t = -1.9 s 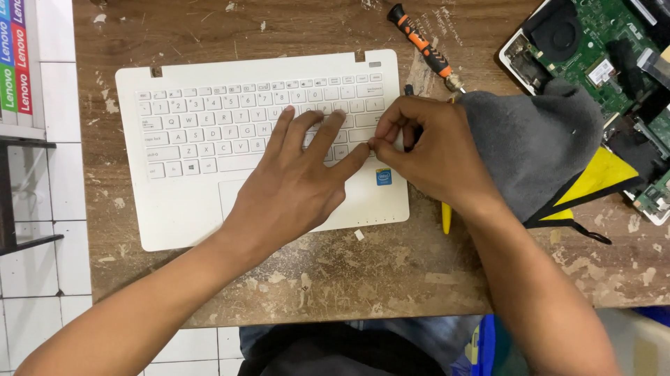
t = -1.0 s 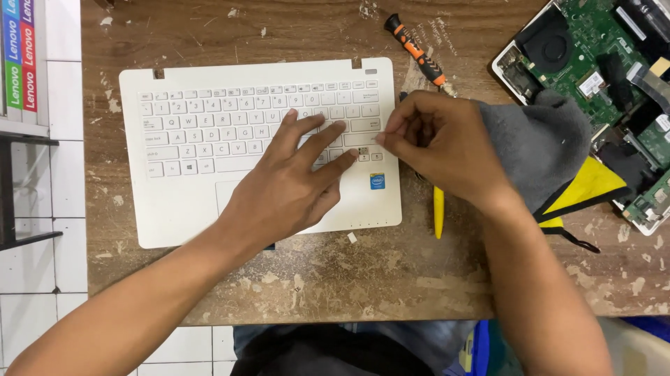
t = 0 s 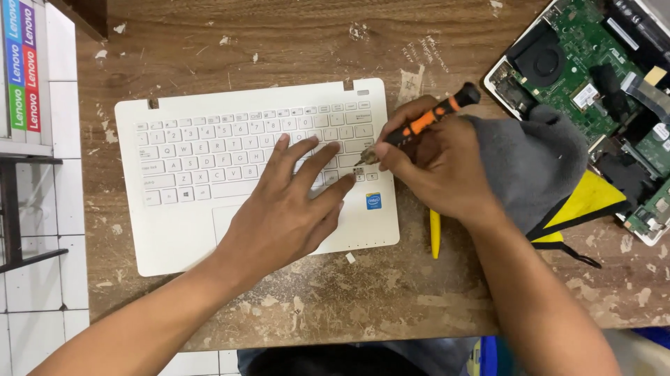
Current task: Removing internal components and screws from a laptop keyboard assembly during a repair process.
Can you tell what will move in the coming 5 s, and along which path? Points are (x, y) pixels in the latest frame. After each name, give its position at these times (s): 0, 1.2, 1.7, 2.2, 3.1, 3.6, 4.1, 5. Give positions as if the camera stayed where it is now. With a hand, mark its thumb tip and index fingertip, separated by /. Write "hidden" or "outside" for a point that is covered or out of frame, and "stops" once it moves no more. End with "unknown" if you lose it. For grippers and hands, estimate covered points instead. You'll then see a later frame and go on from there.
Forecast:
orange and black screwdriver: (419, 124) (401, 124) (412, 127) (411, 128) (411, 128) (410, 130) (407, 126) (415, 124)
right hand: (376, 146)/(388, 132) (365, 149)/(373, 142) (371, 146)/(382, 145) (371, 147)/(384, 148) (371, 148)/(383, 146) (367, 151)/(379, 148) (366, 150)/(379, 144) (373, 139)/(389, 137)

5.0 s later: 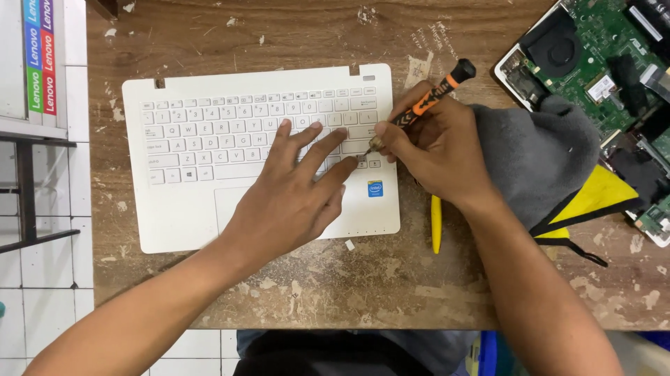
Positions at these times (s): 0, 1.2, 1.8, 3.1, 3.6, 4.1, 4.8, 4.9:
orange and black screwdriver: (419, 109) (409, 114) (419, 113) (422, 108) (409, 129) (396, 144) (390, 134) (390, 134)
tiny white plastic key hinge: (361, 158) (361, 158) (364, 157) (357, 141) (353, 158) (355, 165) (378, 143) (373, 146)
left hand: (340, 193)/(353, 161) (347, 180)/(351, 156) (361, 169)/(364, 159) (349, 148)/(356, 145) (352, 171)/(339, 153) (353, 182)/(332, 163) (366, 153)/(376, 140) (366, 155)/(374, 141)
right hand: (376, 124)/(392, 121) (370, 130)/(385, 128) (377, 126)/(389, 128) (387, 124)/(396, 120) (390, 158)/(406, 129) (388, 170)/(398, 102) (386, 155)/(388, 149) (382, 161)/(376, 156)

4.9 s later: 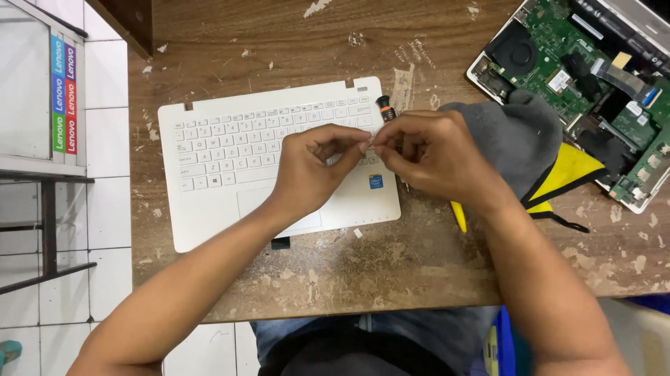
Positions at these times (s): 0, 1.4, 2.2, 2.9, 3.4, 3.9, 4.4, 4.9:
tiny white plastic key hinge: (372, 142) (360, 166) (359, 181) (360, 179) (360, 169) (362, 166) (360, 169) (359, 178)
left hand: (367, 148)/(372, 135) (355, 171)/(345, 149) (353, 177)/(356, 185) (354, 177)/(356, 182) (354, 174)/(356, 171) (353, 171)/(359, 162) (352, 168)/(358, 163) (353, 180)/(354, 180)
right hand: (380, 151)/(375, 147) (365, 164)/(365, 164) (363, 175)/(364, 182) (361, 171)/(362, 179) (364, 164)/(366, 170) (368, 166)/(368, 169) (364, 168)/(365, 172) (361, 172)/(364, 176)

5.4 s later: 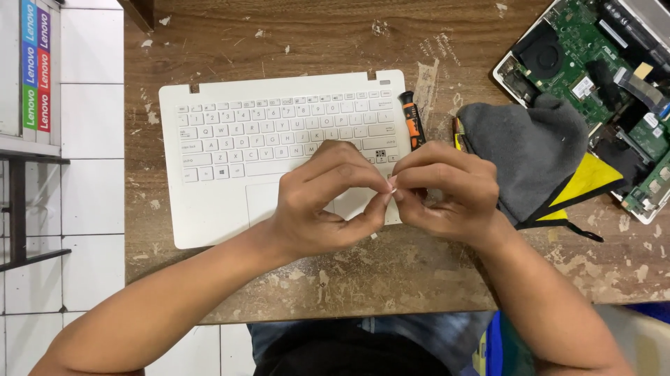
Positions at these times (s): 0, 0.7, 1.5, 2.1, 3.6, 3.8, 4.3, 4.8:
tiny white plastic key hinge: (393, 188) (391, 187) (393, 193) (391, 197) (393, 181) (390, 175) stops
left hand: (385, 188)/(391, 193) (390, 182)/(387, 194) (394, 189)/(391, 200) (387, 207)/(388, 206) (388, 185)/(389, 183) (389, 180)/(388, 178) (385, 171)/(391, 175) (385, 175)/(394, 183)
right hand: (395, 179)/(391, 184) (390, 177)/(387, 187) (395, 181)/(396, 192) (398, 200)/(393, 191) (389, 181)/(401, 176) (390, 177)/(395, 173) (386, 173)/(393, 165) (397, 172)/(394, 165)

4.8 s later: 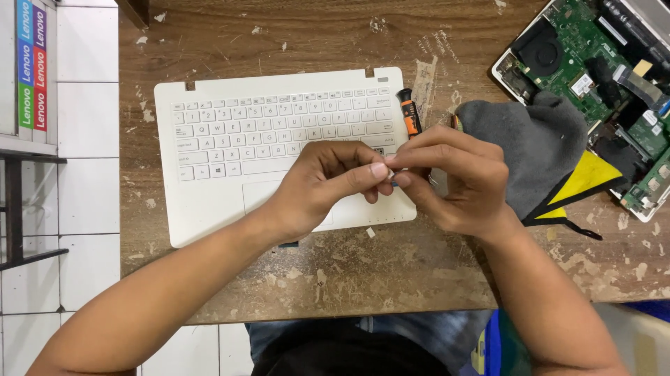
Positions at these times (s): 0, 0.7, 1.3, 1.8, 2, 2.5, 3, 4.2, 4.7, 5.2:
tiny white plastic key hinge: (389, 172) (383, 164) (381, 155) (374, 155) (376, 152) (374, 153) (377, 151) hidden hidden (380, 149)
left hand: (384, 172)/(392, 181) (382, 161)/(386, 172) (378, 157)/(387, 161) (369, 154)/(377, 156) (369, 156)/(374, 157) (368, 155)/(372, 159) (355, 145)/(356, 144) (343, 148)/(366, 151) (350, 160)/(372, 147) (349, 163)/(373, 151)
right hand: (395, 170)/(392, 162) (384, 161)/(388, 155) (381, 153)/(386, 151) (383, 150)/(380, 152) (384, 151)/(380, 152) (386, 151)/(382, 152) (389, 145)/(388, 151) (387, 144)/(392, 141) (393, 149)/(392, 148) (398, 139)/(401, 137)

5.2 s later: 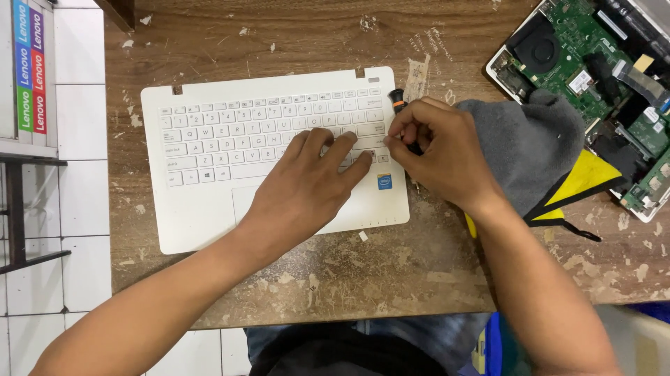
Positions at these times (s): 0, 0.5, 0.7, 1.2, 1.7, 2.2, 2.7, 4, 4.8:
orange and black screwdriver: (404, 127) (404, 127) (404, 127) (404, 127) (404, 127) (408, 136) (406, 146) stops
black tweezers: hidden hidden hidden hidden hidden hidden hidden (421, 166) (423, 143)
left hand: (340, 167)/(364, 155) (344, 169)/(365, 152) (346, 170)/(366, 151) (341, 171)/(368, 152) (354, 170)/(368, 142) (357, 172)/(370, 154) (356, 174)/(371, 158) (355, 174)/(372, 159) (356, 171)/(368, 163)
right hand: (390, 142)/(393, 141) (390, 137)/(396, 140) (395, 132)/(406, 135) (396, 136)/(407, 138) (394, 139)/(391, 120) (405, 135)/(402, 109) (430, 148)/(411, 103) (419, 144)/(413, 135) (414, 154)/(429, 132)

